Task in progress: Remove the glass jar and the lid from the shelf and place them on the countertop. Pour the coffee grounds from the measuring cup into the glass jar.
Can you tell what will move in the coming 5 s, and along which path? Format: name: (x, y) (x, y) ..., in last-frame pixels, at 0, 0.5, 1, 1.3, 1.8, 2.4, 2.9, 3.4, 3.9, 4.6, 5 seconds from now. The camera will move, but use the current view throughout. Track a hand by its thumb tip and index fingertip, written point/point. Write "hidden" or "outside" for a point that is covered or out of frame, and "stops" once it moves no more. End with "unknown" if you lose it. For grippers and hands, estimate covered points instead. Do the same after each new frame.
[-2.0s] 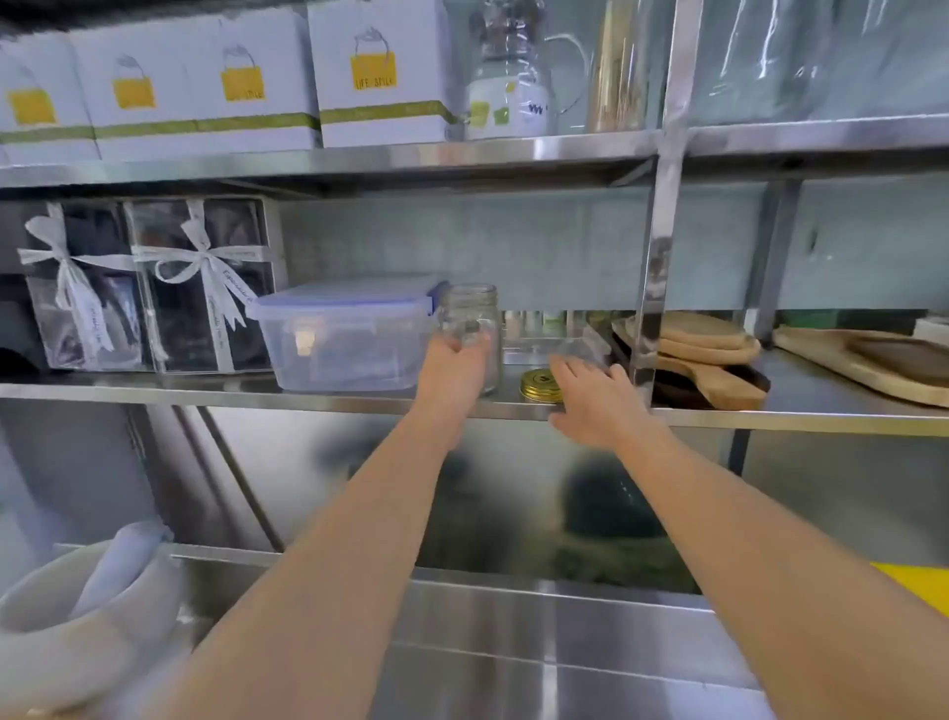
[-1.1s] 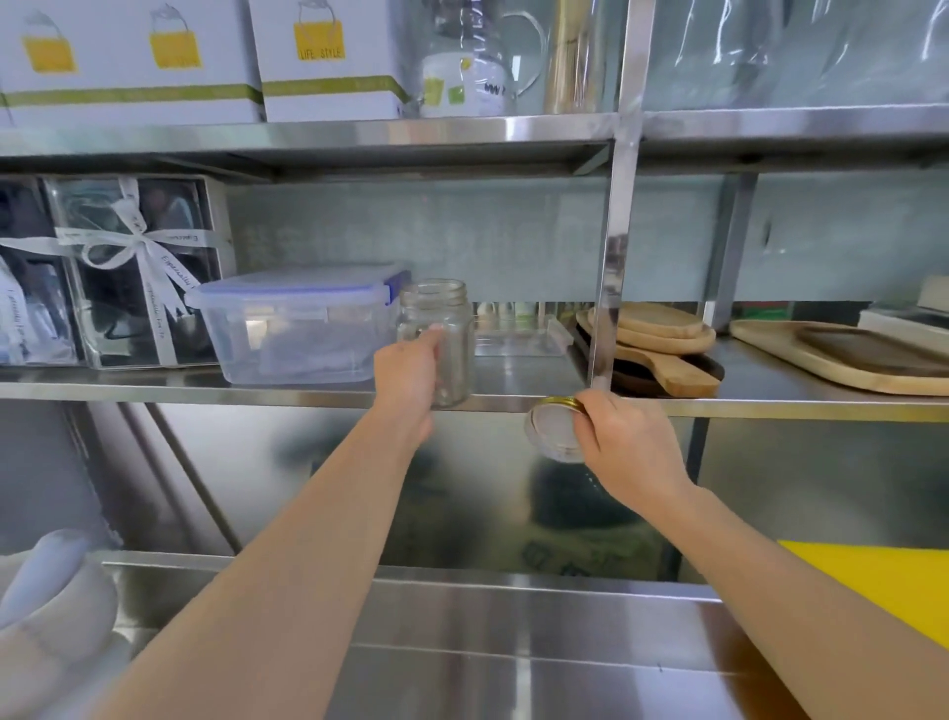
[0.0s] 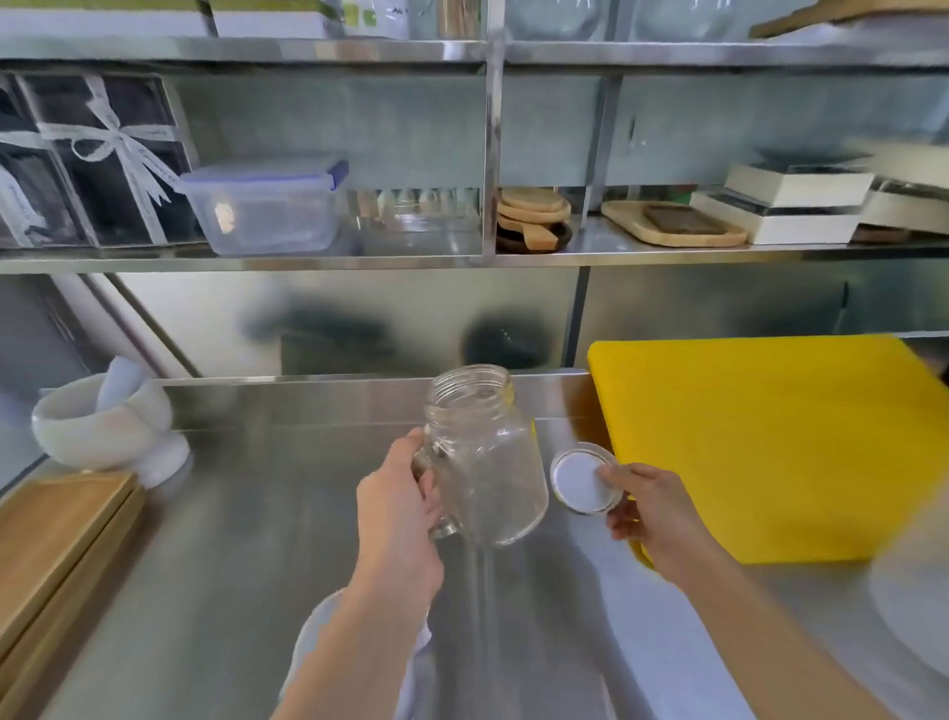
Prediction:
glass mason jar with handle: (483, 457) (515, 649) (507, 702) (507, 710) (508, 716) stops
gold metal jar lid: (586, 480) (616, 647) (595, 698) (589, 711) stops
translucent plastic measuring cup: (319, 653) (319, 653) (319, 653) (319, 653) (319, 653) (319, 653) (370, 654) (420, 546) (495, 554) (579, 596) (618, 621)
left hand: (429, 443)/(423, 476) (461, 629)/(452, 692) (453, 673)/outside (449, 676)/outside (442, 681)/outside (326, 627)/(334, 609) (324, 623)/(344, 618) (375, 512)/(394, 504) (437, 492)/(472, 478) (400, 652)/(422, 678) (451, 676)/outside
right hand: (597, 472)/(598, 484) (634, 635)/(632, 646) (609, 689)/(613, 705) (607, 709)/outside (614, 696)/(622, 709) (484, 585)/(484, 588) (416, 609)/(422, 610) (464, 499)/(472, 522) (544, 484)/(569, 547) (662, 537)/(671, 588) (684, 536)/(727, 639)

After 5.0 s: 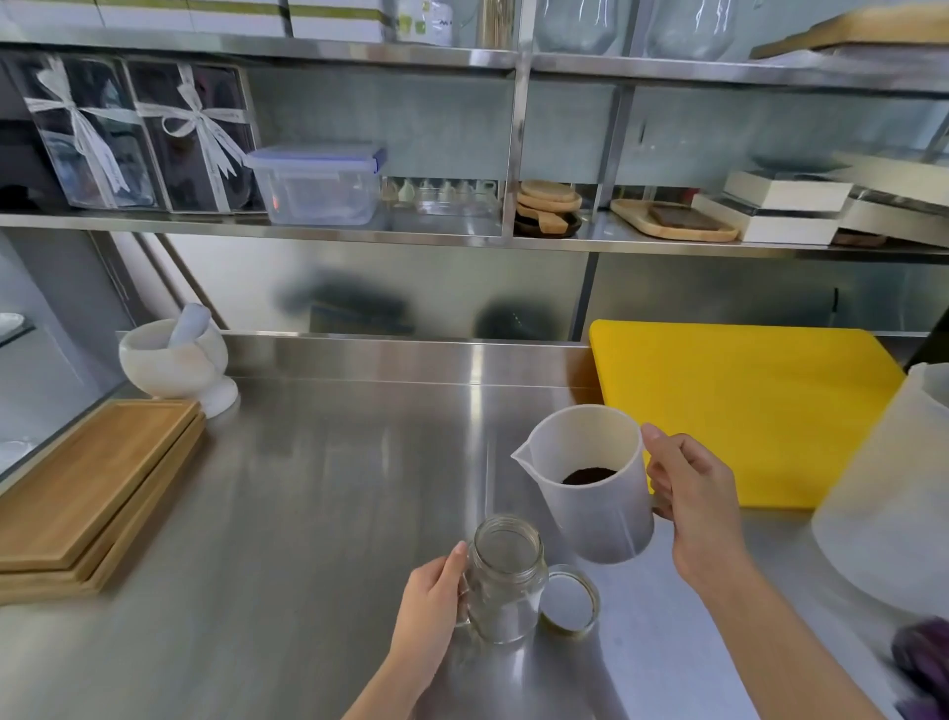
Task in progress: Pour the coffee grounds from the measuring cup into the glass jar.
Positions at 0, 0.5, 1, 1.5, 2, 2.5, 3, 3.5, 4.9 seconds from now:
glass mason jar with handle: (504, 582) (469, 594) stops
translucent plastic measuring cup: (592, 481) (564, 504) (536, 502) (509, 496) (483, 507) (481, 504) (468, 509) (458, 505) (454, 500)
left hand: (464, 544)/(461, 589) (420, 552)/(398, 595) (414, 551)/(400, 599) (416, 551)/(398, 600) stops
right hand: (644, 426)/(664, 483) (595, 450)/(619, 483) (539, 456)/(575, 471) (515, 463)/(559, 463) (493, 481)/(539, 470) (490, 491)/(526, 473) (479, 502)/(511, 476) (466, 503)/(513, 487) (469, 496)/(514, 487)

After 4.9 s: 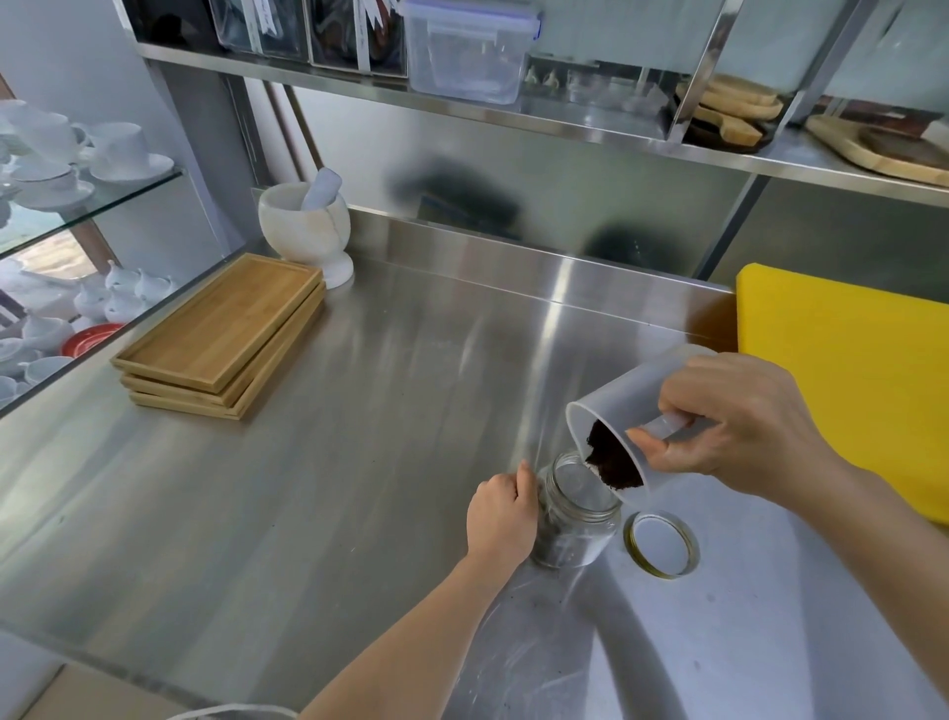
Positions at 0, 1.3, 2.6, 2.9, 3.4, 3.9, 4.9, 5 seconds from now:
translucent plastic measuring cup: (632, 423) (635, 413) (643, 405) (641, 407) (641, 409) (624, 417) stops
right hand: (629, 422)/(678, 424) (620, 417)/(674, 425) (635, 409)/(689, 420) (634, 418)/(687, 425) (636, 410)/(696, 419) (617, 395)/(679, 397) (603, 398)/(667, 397) (605, 398)/(668, 395)

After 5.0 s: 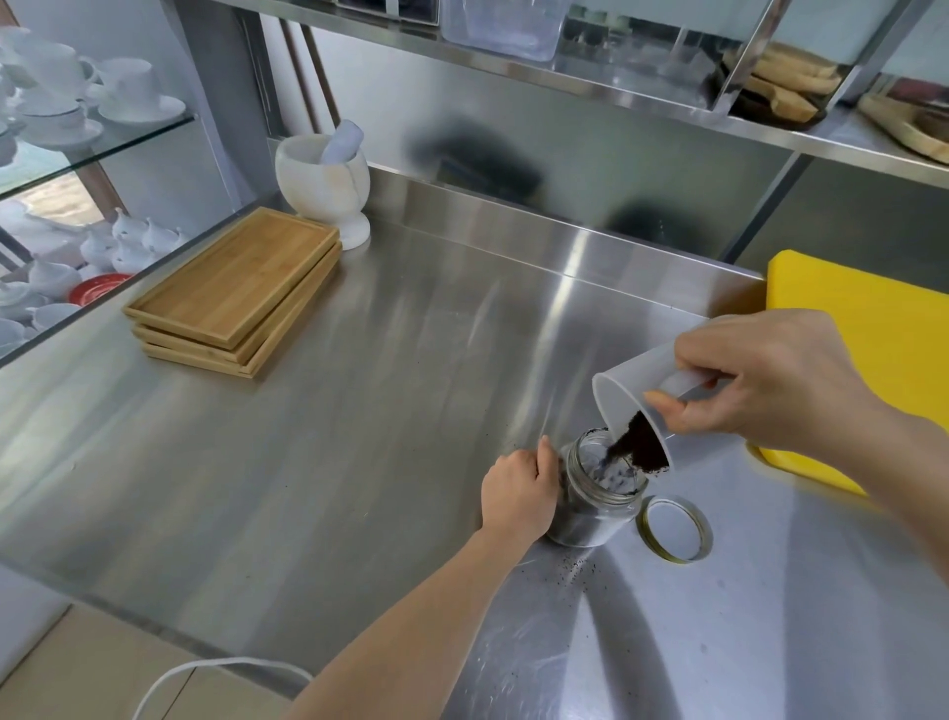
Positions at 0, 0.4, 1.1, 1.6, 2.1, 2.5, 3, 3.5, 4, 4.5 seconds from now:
translucent plastic measuring cup: (658, 398) (656, 397) (656, 396) (656, 395) (657, 390) (651, 391) (655, 386) (645, 388) (644, 388) (676, 424)
right hand: (647, 378)/(718, 379) (640, 378)/(712, 380) (644, 380)/(713, 393) (644, 386)/(715, 390) (651, 379)/(722, 391) (638, 388)/(704, 403) (640, 393)/(700, 408) (633, 414)/(676, 413) (636, 420)/(677, 421) (707, 377)/(742, 407)

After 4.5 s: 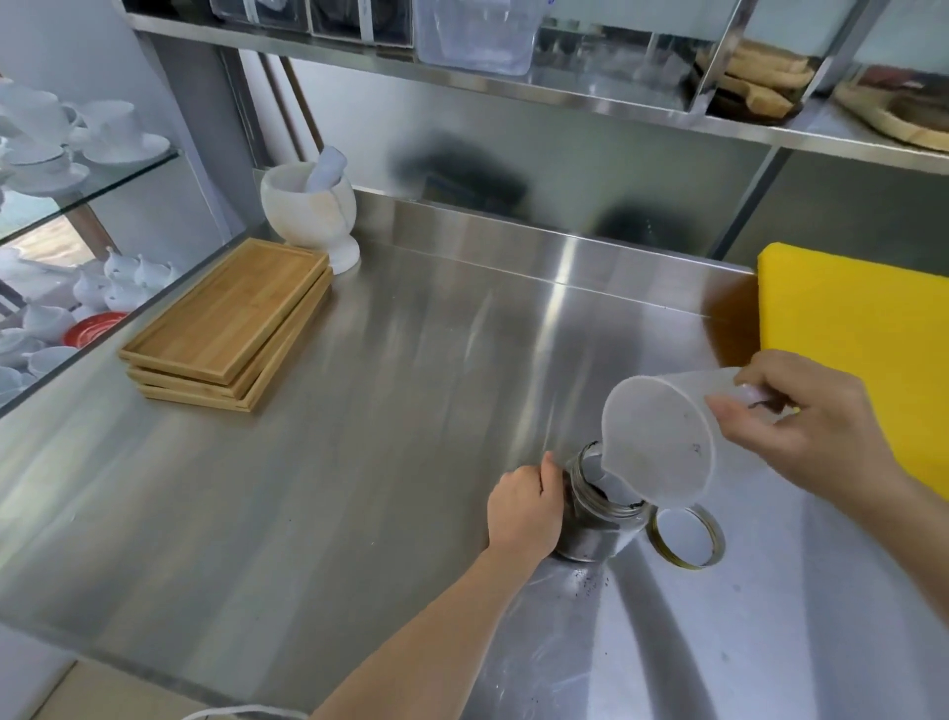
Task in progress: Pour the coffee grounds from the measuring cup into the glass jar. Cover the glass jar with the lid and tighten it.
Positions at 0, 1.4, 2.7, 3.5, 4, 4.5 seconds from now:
glass mason jar with handle: (602, 509) (605, 503) (608, 481) (610, 481) (595, 468) (577, 457)
translucent plastic measuring cup: (675, 436) (728, 398) stops
left hand: (544, 452)/(534, 507) (545, 451)/(542, 501) (546, 427)/(564, 412) (605, 459)/(590, 438) (610, 521)/(599, 442) (594, 506)/(586, 437)
right hand: (702, 386)/(740, 412) (753, 435)/(760, 438) (565, 525)/(617, 455) (575, 527)/(621, 445) (591, 521)/(605, 409) (586, 506)/(615, 394)

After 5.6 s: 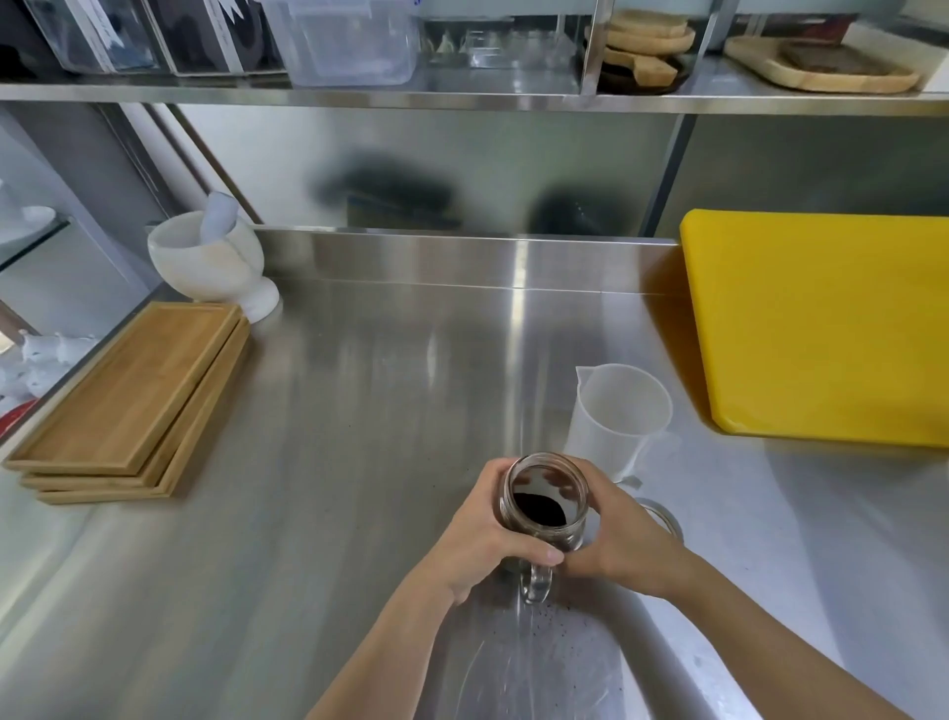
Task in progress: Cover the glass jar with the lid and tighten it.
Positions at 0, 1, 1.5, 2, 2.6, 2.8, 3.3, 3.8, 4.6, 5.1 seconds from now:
gold metal jar lid: (661, 521) (632, 532) (630, 423) (563, 449) (540, 483) (540, 484) (540, 485) (534, 486) (542, 486) (527, 494)
left hand: (555, 566)/(539, 474) (548, 557)/(542, 470) (554, 553)/(534, 466) (554, 554)/(530, 468) (559, 568)/(529, 468) (554, 566)/(529, 469) (557, 568)/(524, 470) (558, 567)/(524, 468) (550, 565)/(530, 470) (581, 571)/(524, 466)
right hand: (537, 559)/(538, 466) (620, 562)/(613, 480) (586, 442)/(611, 390) (532, 488)/(571, 450) (511, 530)/(511, 441) (512, 532)/(509, 448) (533, 536)/(500, 445) (529, 540)/(504, 449) (567, 531)/(497, 452) (529, 547)/(516, 459)

